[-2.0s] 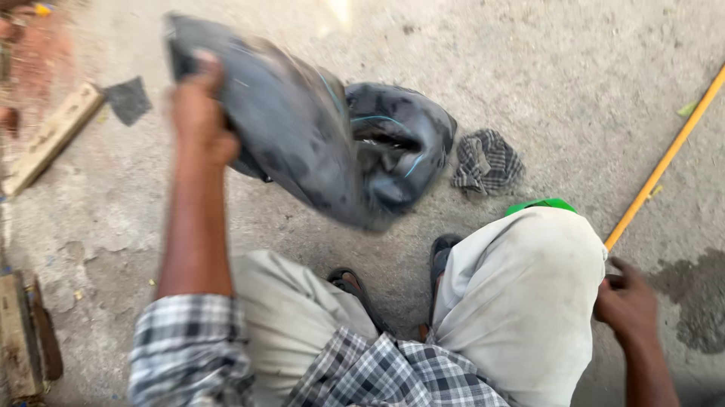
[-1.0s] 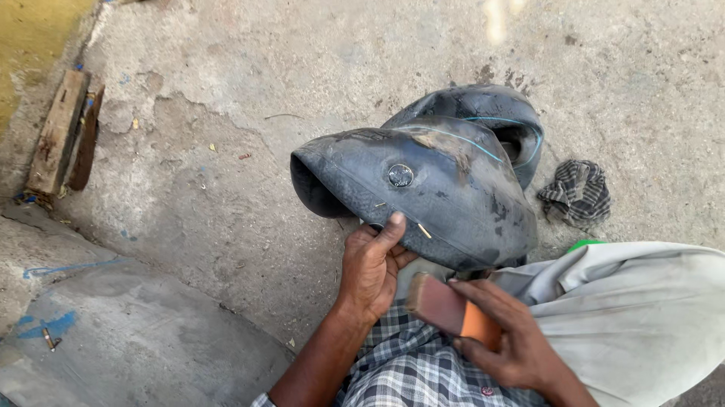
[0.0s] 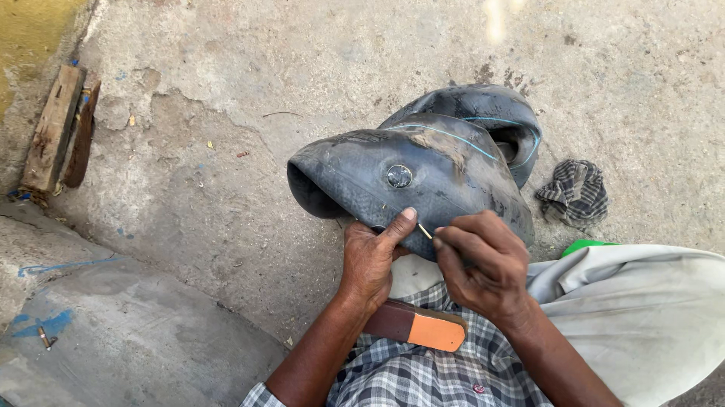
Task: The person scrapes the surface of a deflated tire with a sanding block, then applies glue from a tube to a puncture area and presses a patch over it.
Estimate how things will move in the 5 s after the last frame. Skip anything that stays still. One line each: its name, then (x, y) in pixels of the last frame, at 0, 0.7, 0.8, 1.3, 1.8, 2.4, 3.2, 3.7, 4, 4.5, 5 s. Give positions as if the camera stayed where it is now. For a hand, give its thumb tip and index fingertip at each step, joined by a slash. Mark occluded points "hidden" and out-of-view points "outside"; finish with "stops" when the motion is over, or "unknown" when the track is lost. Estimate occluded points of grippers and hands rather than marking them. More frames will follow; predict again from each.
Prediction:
black rubber inner tube: (425, 175) (425, 177) (432, 171) (432, 161) (431, 162) (418, 166) (405, 146) (401, 151) (401, 163) (394, 156) (390, 168)
brown and orange sanding block: (415, 326) (415, 326) (415, 326) (415, 326) (429, 314) (518, 266) (454, 236) (446, 203) (439, 240) (434, 174) (455, 167)
left hand: (408, 216)/(412, 210) (411, 227)/(415, 227) (409, 220)/(420, 224) (407, 202)/(430, 200) (409, 215)/(422, 206) (414, 207)/(423, 192) (414, 202)/(421, 188) (425, 211)/(432, 197) (422, 209)/(428, 199) (419, 215)/(427, 205) (414, 212)/(419, 200)
right hand: (442, 234)/(442, 225) (485, 254)/(489, 234) (477, 245)/(482, 215) (482, 200)/(474, 158) (430, 339)/(430, 287) (512, 293)/(523, 243) (449, 261)/(466, 212) (443, 231)/(454, 181) (439, 244)/(453, 194) (442, 212)/(451, 164) (443, 196)/(457, 147)

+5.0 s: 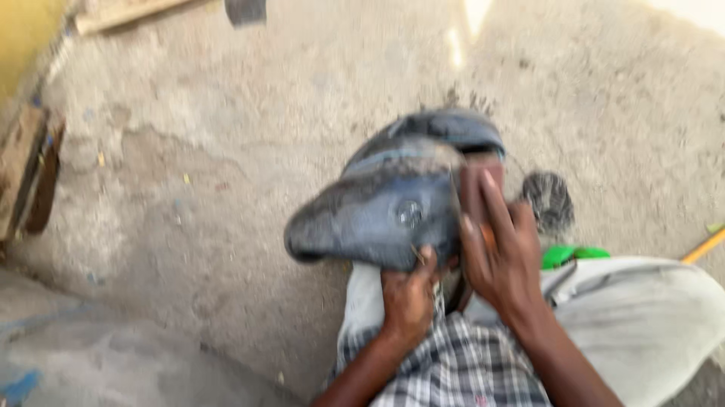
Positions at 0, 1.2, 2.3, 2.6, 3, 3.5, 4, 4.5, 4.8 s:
black rubber inner tube: (402, 194) (418, 186) (417, 188) (418, 178) (415, 185) (409, 200) (411, 198) (417, 199) (416, 180)
brown and orange sanding block: (483, 206) (475, 257) (487, 196) (459, 232) (457, 223) (478, 220) (479, 260) (493, 248) (482, 197)
left hand: (427, 242)/(429, 229) (435, 265)/(434, 252) (431, 265)/(433, 258) (433, 268)/(435, 268) (431, 271)/(430, 277) (425, 269)/(425, 275) (430, 271)/(429, 262) (428, 262)/(429, 242) (434, 263)/(433, 261)
right hand: (460, 230)/(480, 184) (469, 290)/(486, 246) (470, 235)/(485, 194) (451, 255)/(462, 217) (452, 247)/(465, 208) (458, 241)/(476, 201) (475, 257)/(491, 217) (472, 249)/(489, 207) (474, 235)/(492, 195)

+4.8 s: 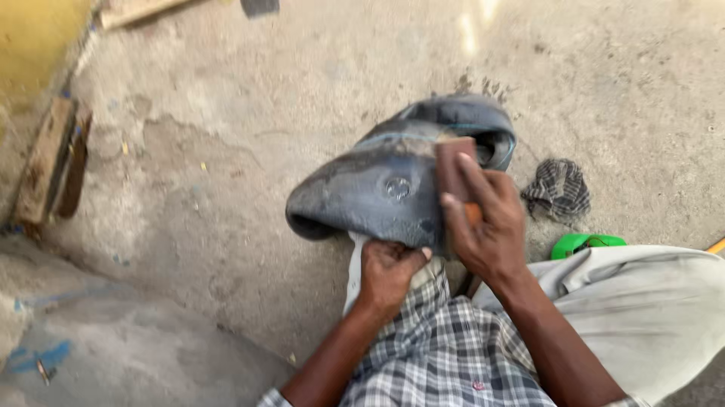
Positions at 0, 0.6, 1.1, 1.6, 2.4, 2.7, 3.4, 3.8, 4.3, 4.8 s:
black rubber inner tube: (402, 179) (412, 177) (410, 179) (405, 198) (404, 179) (405, 188) (405, 194) (410, 192) (413, 176) (412, 184)
brown and orange sanding block: (458, 184) (451, 249) (447, 197) (467, 203) (444, 239) (445, 270) (464, 248) (453, 262) (457, 229) (457, 193)
left hand: (428, 255)/(427, 253) (428, 259)/(430, 256) (429, 265)/(425, 272) (427, 260)/(419, 270) (426, 252)/(424, 259) (425, 246)/(425, 240) (425, 244)/(423, 229) (423, 244)/(415, 212) (434, 252)/(432, 228) (440, 256)/(434, 236)
right hand: (459, 222)/(469, 182) (449, 252)/(458, 213) (447, 225)/(453, 187) (465, 223)/(478, 185) (436, 249)/(440, 207) (445, 249)/(455, 206) (453, 237)/(466, 193) (455, 246)/(462, 204) (453, 245)/(460, 205) (467, 223)/(474, 186)

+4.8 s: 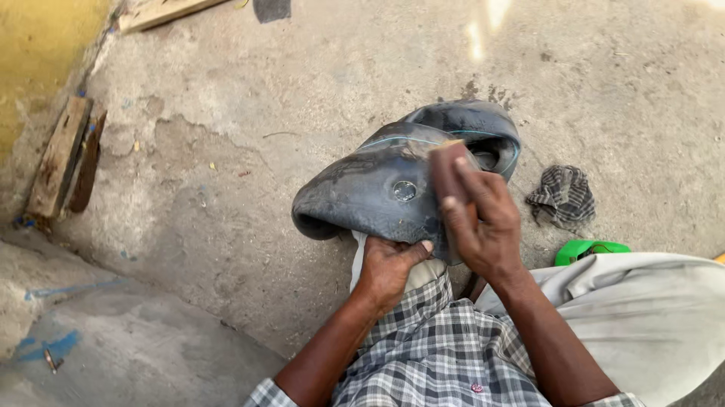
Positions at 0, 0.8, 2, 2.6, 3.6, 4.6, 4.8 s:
black rubber inner tube: (408, 181) (399, 181) (399, 190) (401, 191) (393, 187) (395, 173) (392, 191)
brown and orange sanding block: (452, 189) (440, 203) (446, 199) (447, 275) (443, 191) (437, 226) (466, 215)
left hand: (435, 253)/(430, 233) (430, 260)/(431, 246) (432, 264)/(434, 266) (429, 255)/(433, 264) (425, 256)/(425, 267) (424, 256)/(420, 267) (420, 246)/(412, 262)
right hand: (462, 220)/(468, 182) (443, 230)/(444, 191) (450, 222)/(458, 186) (449, 256)/(458, 217) (442, 223)/(447, 185) (435, 240)/(438, 204) (448, 229)/(456, 190)

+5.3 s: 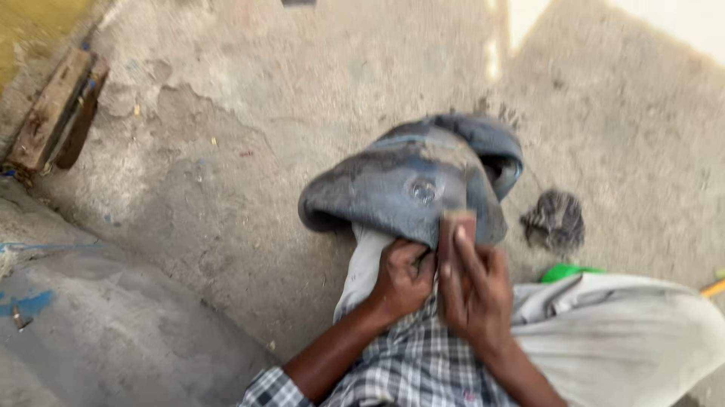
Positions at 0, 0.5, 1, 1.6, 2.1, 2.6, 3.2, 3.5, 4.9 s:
black rubber inner tube: (419, 181) (424, 189) (428, 187) (428, 183) (418, 191) (421, 194) (415, 194) (420, 194) (420, 202)
brown and orange sanding block: (458, 254) (484, 248) (472, 240) (465, 234) (476, 202) (459, 272) (482, 198) (469, 216) (457, 270)
left hand: (435, 258)/(434, 259) (410, 232)/(426, 234) (414, 233)/(430, 228) (435, 238)/(449, 234) (430, 238)/(442, 232) (431, 236)/(444, 238) (429, 246)/(442, 245) (432, 250)/(448, 249) (431, 271)/(430, 267)
right hand: (453, 253)/(464, 216) (485, 243)/(499, 210) (464, 256)/(483, 217) (455, 250)/(468, 211) (461, 223)/(479, 185) (457, 254)/(470, 217) (469, 220)/(483, 183) (465, 228)/(476, 193) (458, 264)/(465, 230)

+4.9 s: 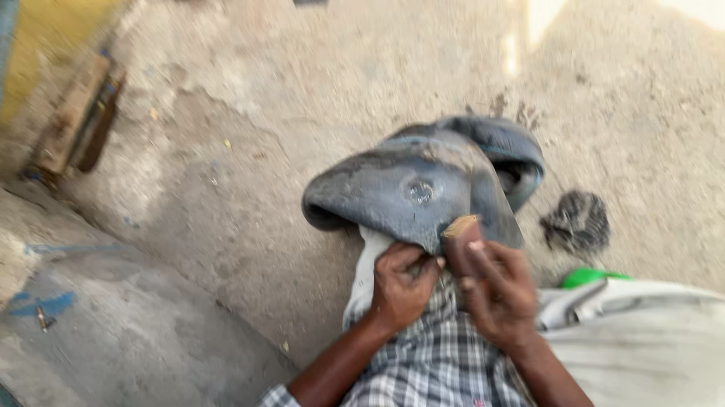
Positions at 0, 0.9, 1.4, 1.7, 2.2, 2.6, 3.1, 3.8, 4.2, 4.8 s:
black rubber inner tube: (428, 183) (422, 176) (415, 180) (415, 174) (422, 182) (431, 179) (422, 169) (425, 179) (426, 177) (432, 173)
brown and orange sanding block: (466, 256) (452, 223) (447, 174) (446, 208) (467, 161) (466, 264) (453, 220) (459, 259) (455, 256) (464, 176)
right hand: (467, 249)/(476, 214) (452, 245)/(455, 212) (453, 211)/(459, 175) (445, 225)/(450, 190) (464, 193)/(479, 152) (464, 270)/(472, 235) (454, 233)/(462, 203) (461, 240)/(468, 207) (464, 241)/(469, 208) (464, 211)/(473, 176)

